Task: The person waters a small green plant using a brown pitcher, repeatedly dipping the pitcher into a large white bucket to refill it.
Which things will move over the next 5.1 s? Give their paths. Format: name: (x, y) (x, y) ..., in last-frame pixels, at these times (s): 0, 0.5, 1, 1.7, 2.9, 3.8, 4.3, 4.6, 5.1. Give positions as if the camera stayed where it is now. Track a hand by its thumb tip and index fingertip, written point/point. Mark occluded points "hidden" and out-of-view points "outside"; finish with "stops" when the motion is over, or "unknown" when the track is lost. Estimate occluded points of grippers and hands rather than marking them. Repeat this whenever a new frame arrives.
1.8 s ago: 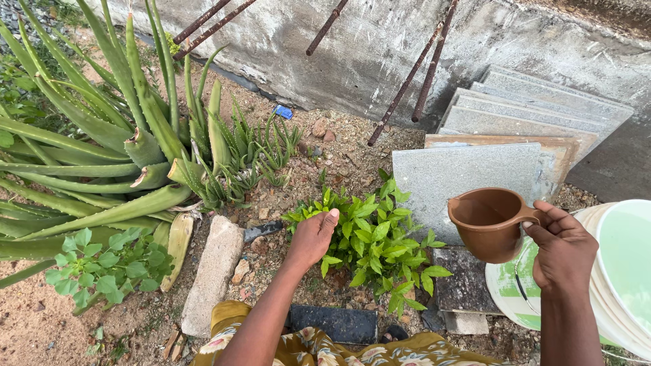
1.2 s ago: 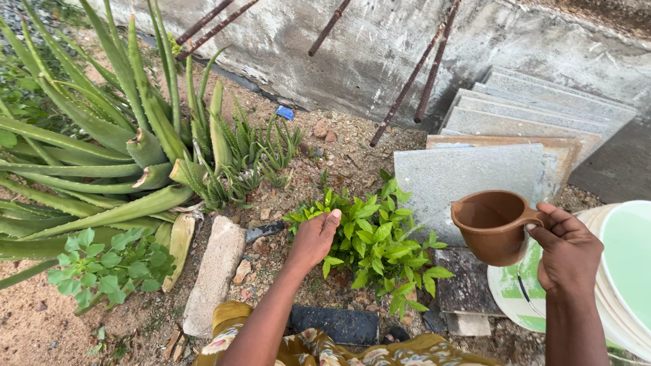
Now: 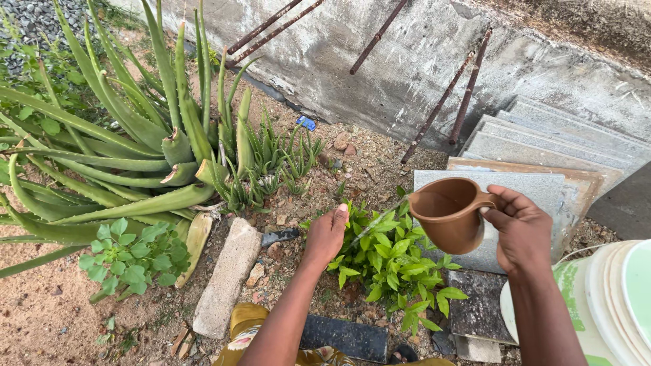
brown pitcher: (450, 213) (424, 209) (431, 211) (473, 226) (526, 254) (520, 255) (519, 255) (516, 254) (503, 254)
left hand: (344, 208)/(346, 220) (344, 208)/(347, 219) (345, 208)/(347, 216) (347, 209)/(348, 215) (352, 214)/(351, 225) (356, 217)/(353, 228) stops
right hand: (484, 210)/(489, 190) (454, 204)/(460, 185) (460, 206)/(465, 186) (507, 225)/(513, 205) (566, 258)/(578, 241) (557, 257)/(569, 240) (556, 257)/(568, 241) (551, 256)/(561, 239) (536, 257)/(545, 239)

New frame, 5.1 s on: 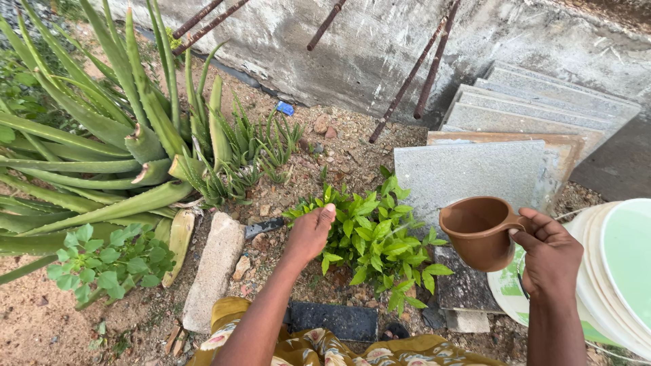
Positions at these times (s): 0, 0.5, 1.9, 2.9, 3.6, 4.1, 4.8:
brown pitcher: (481, 233) (483, 232) (495, 233) (495, 232) (488, 235) (483, 234) (475, 235)
right hand: (514, 233)/(522, 214) (518, 233)/(528, 214) (527, 233)/(537, 213) (527, 233)/(536, 213) (520, 235)/(530, 215) (515, 233)/(522, 214) (507, 234)/(514, 214)

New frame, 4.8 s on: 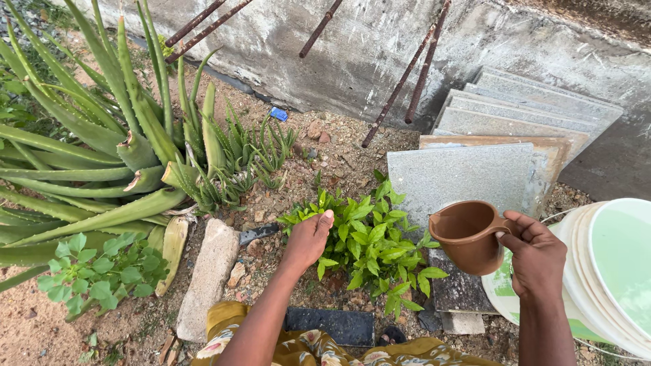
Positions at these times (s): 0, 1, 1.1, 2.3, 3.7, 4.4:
brown pitcher: (469, 236) (464, 236) (463, 236) (446, 224) (381, 189) (403, 195)
left hand: (330, 215)/(329, 224) (328, 211)/(328, 219) (328, 210)/(328, 219) (325, 208)/(326, 216) (316, 203)/(318, 210) (319, 203)/(320, 209)
right hand: (500, 235)/(507, 215) (493, 233)/(500, 213) (492, 233)/(498, 213) (473, 219)/(477, 198) (406, 177)/(406, 156) (428, 185)/(428, 164)

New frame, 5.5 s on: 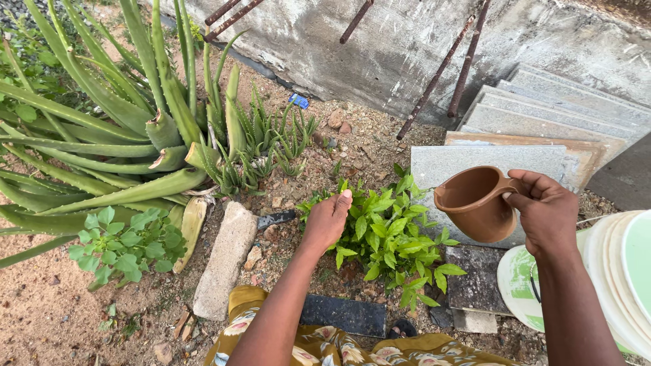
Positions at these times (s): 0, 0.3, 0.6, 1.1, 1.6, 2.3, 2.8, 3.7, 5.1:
brown pitcher: (477, 203) (484, 207) (488, 211) (497, 215) (509, 224) (526, 232) (527, 235) (535, 241) (523, 216)
right hand: (508, 195)/(511, 175) (515, 201)/(518, 181) (520, 204)/(524, 184) (532, 209)/(536, 190) (543, 217)/(548, 199) (562, 227)/(568, 207) (564, 230)/(570, 211) (574, 236)/(579, 216) (560, 208)/(565, 187)

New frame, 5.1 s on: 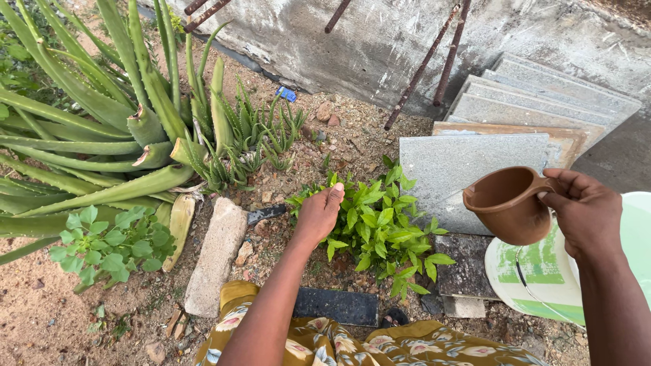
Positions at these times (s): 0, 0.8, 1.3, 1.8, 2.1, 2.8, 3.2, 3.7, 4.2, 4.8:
brown pitcher: (509, 204) (462, 181) (434, 162) (445, 167) (468, 184) (516, 216) (600, 225) outside (622, 253) (642, 230)
left hand: (340, 187)/(340, 195) (340, 187)/(338, 193) (342, 193)/(339, 196) (343, 193)/(340, 196) (344, 194)/(341, 196) (346, 198)/(342, 199) (338, 206)/(334, 204) (341, 216)/(334, 213) (342, 218)/(335, 216) (351, 216)/(345, 214)
right hand: (544, 195)/(549, 175) (491, 167)/(492, 145) (459, 146)/(458, 124) (471, 152)/(470, 130) (494, 169)/(493, 149) (548, 206)/(550, 187) outside outside (633, 265)/(650, 252) (632, 260)/(647, 253)

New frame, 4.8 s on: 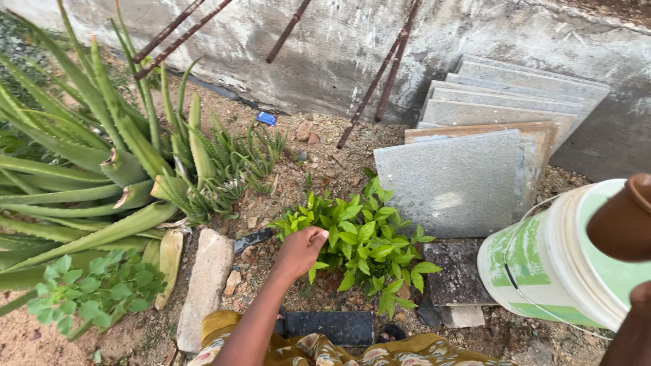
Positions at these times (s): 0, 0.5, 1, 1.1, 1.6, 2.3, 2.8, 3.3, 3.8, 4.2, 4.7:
brown pitcher: (623, 219) (464, 217) (419, 207) (418, 207) (423, 212) (435, 218) (447, 216) (456, 219) (459, 220) (457, 222) (446, 221)
right hand: (617, 251)/(631, 243) (498, 217)/(504, 202) (446, 202)/(452, 184) (444, 201)/(450, 184) (446, 205)/(451, 188) (458, 212)/(463, 194) (472, 210)/(478, 193) (482, 212)/(489, 194) (486, 213)/(493, 195) (483, 215)/(490, 197) (472, 214)/(478, 196)

